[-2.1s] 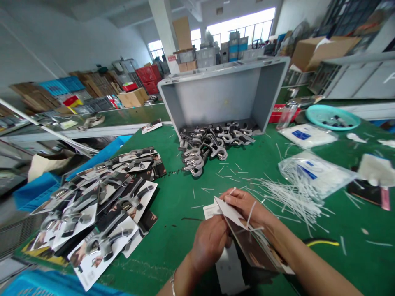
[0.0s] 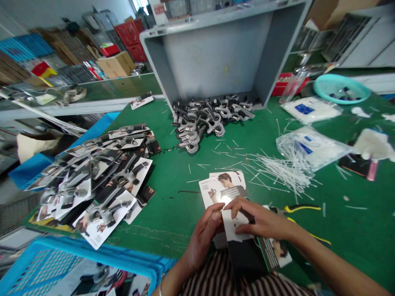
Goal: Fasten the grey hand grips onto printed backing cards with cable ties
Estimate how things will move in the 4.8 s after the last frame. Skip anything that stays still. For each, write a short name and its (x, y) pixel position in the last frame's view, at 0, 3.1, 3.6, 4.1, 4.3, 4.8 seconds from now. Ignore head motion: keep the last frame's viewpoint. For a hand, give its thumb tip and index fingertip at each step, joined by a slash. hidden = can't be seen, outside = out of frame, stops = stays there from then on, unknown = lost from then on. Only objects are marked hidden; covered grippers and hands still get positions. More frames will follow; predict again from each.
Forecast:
printed backing card with grey hand grip: (243, 243) (285, 183) (283, 204) (281, 223) (274, 215) (228, 202)
stack of printed backing cards: (225, 191) (225, 191) (225, 191) (232, 215) (232, 216) (226, 237)
right hand: (237, 232)/(234, 218) (286, 187)/(278, 186) unknown

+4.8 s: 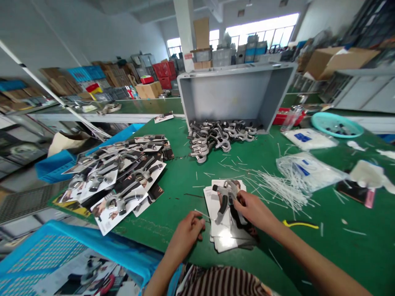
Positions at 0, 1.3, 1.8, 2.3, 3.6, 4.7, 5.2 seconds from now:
white cable tie: (202, 215) (225, 202) (226, 202) (226, 202) hidden (215, 210) (215, 210)
left hand: (204, 220)/(204, 217) (226, 200)/(230, 198) (228, 199)/(230, 201) (227, 202)/(230, 205) (214, 218)/(215, 211) (212, 209)/(211, 209) (212, 209)/(212, 209)
right hand: (234, 199)/(238, 204) (231, 206)/(229, 209) (228, 206)/(229, 212) (228, 205)/(228, 209) (222, 219)/(224, 223) (219, 213)/(220, 215) (219, 212)/(221, 214)

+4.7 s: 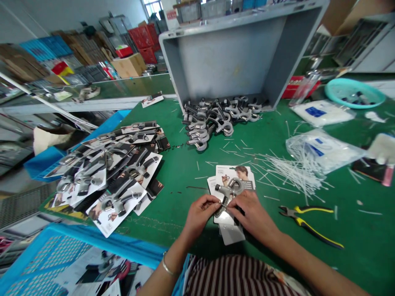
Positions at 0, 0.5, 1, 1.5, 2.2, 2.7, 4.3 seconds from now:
printed backing card with grey hand grip: (231, 200) (231, 199) (231, 198) (230, 197) (228, 191) (225, 185) (238, 178)
yellow-handled cutting pliers: (307, 221) (307, 221) (307, 221) (307, 221) (307, 221) (307, 221) (260, 175)
left hand: (220, 205)/(219, 204) (221, 205)/(220, 205) (221, 202)/(221, 202) (223, 205)/(224, 206) (221, 200)/(220, 192) (211, 192)/(210, 187) (230, 178)/(227, 176)
right hand: (228, 209)/(230, 211) (228, 208)/(230, 209) (228, 203)/(229, 206) (227, 204)/(229, 207) (223, 192)/(224, 195) (275, 217)/(274, 199) (261, 183)/(261, 180)

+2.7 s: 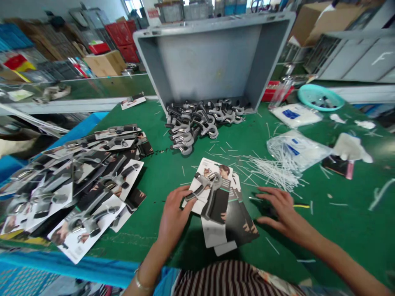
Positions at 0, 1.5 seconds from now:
printed backing card with grey hand grip: (210, 191) (222, 182)
yellow-handled cutting pliers: (284, 211) (244, 177)
left hand: (195, 199)/(194, 194) (215, 182)/(212, 180)
right hand: (259, 218)/(257, 200) (245, 185)/(245, 182)

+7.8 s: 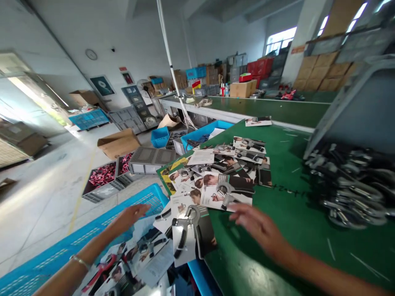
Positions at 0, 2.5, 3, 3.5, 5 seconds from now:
pile of carded hand grips: (210, 189) outside stops
left hand: (151, 206)/(151, 212) (213, 228)/(215, 221) (210, 231)/(215, 226) (216, 234)/(218, 227) outside

